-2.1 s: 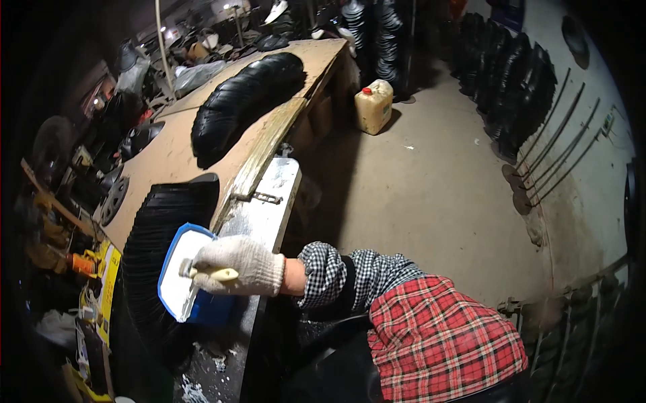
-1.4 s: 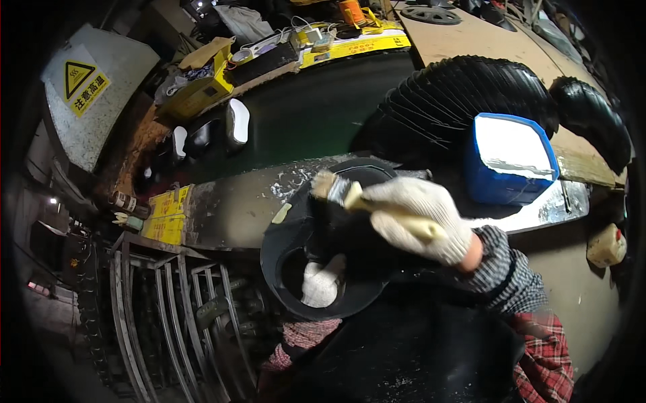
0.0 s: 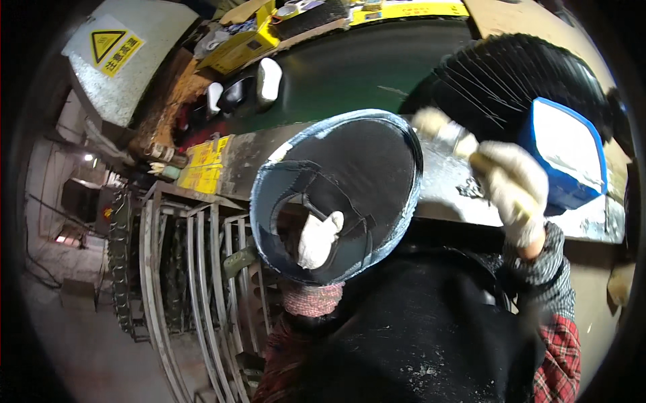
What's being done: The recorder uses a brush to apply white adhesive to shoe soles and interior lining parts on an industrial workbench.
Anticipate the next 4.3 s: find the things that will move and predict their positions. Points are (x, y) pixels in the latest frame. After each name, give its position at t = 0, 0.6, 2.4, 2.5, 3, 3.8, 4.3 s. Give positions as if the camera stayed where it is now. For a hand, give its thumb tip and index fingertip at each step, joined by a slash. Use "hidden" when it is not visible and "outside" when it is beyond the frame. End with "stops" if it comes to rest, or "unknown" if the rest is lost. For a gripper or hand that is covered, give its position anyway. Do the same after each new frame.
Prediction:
wooden-handled glue brush: (466, 147) (458, 201) (504, 200) (462, 205) (418, 152) (385, 273) (407, 205)
black shoe upper: (336, 196) (298, 71) stops
shoe last with white sole: hidden hidden (351, 211) (352, 212) (374, 227) (386, 205) (355, 219)
left hand: (336, 209)/(335, 186) (296, 117)/(304, 109) (320, 238)/(369, 254) (320, 240)/(369, 254) (332, 247)/(371, 247) (337, 228)/(378, 222) (310, 231)/(351, 228)
right hand: (494, 171)/(482, 158) (476, 217)/(478, 202) (524, 215)/(523, 197) (472, 225)/(472, 201) (404, 156)/(406, 153) (412, 293)/(405, 269) (409, 224)/(405, 220)

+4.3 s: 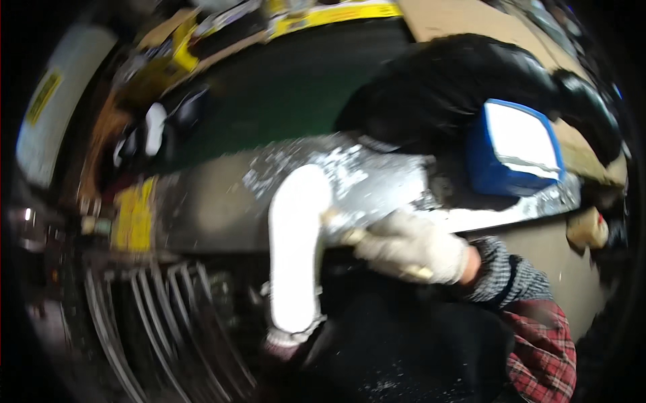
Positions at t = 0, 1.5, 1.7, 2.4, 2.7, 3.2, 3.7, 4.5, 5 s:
wooden-handled glue brush: (361, 240) (492, 268) (521, 209) (550, 180) (367, 223) (317, 189) (434, 230) (417, 214) (366, 243)
shoe last with white sole: (297, 248) (205, 91) stops
black shoe upper: hidden hidden hidden (282, 225) (314, 236) (325, 227) (304, 204) (240, 120) (203, 108)
left hand: (258, 281)/(300, 266) (301, 139)/(305, 125) (280, 180)/(281, 160) (301, 256)/(312, 253) (318, 255)/(328, 258) (327, 242)/(335, 246) (291, 235)/(303, 238) (266, 146)/(256, 138) (242, 390)/(242, 392)
right hand: (370, 261)/(362, 254) (479, 282)/(488, 262) (510, 244)/(525, 221) (554, 181)/(555, 175) (394, 243)/(385, 218) (350, 217)/(337, 187) (449, 240)/(443, 219) (431, 226)/(427, 208) (385, 246)/(380, 232)

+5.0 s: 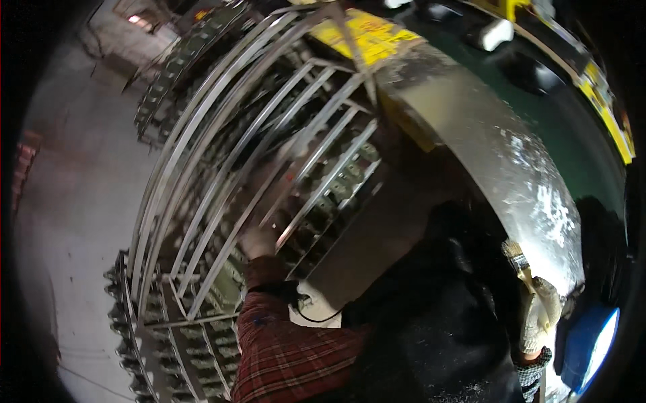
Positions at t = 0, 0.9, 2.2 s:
left hand: (274, 227)/(267, 226) (292, 179)/(291, 182) (468, 229)/(483, 272)

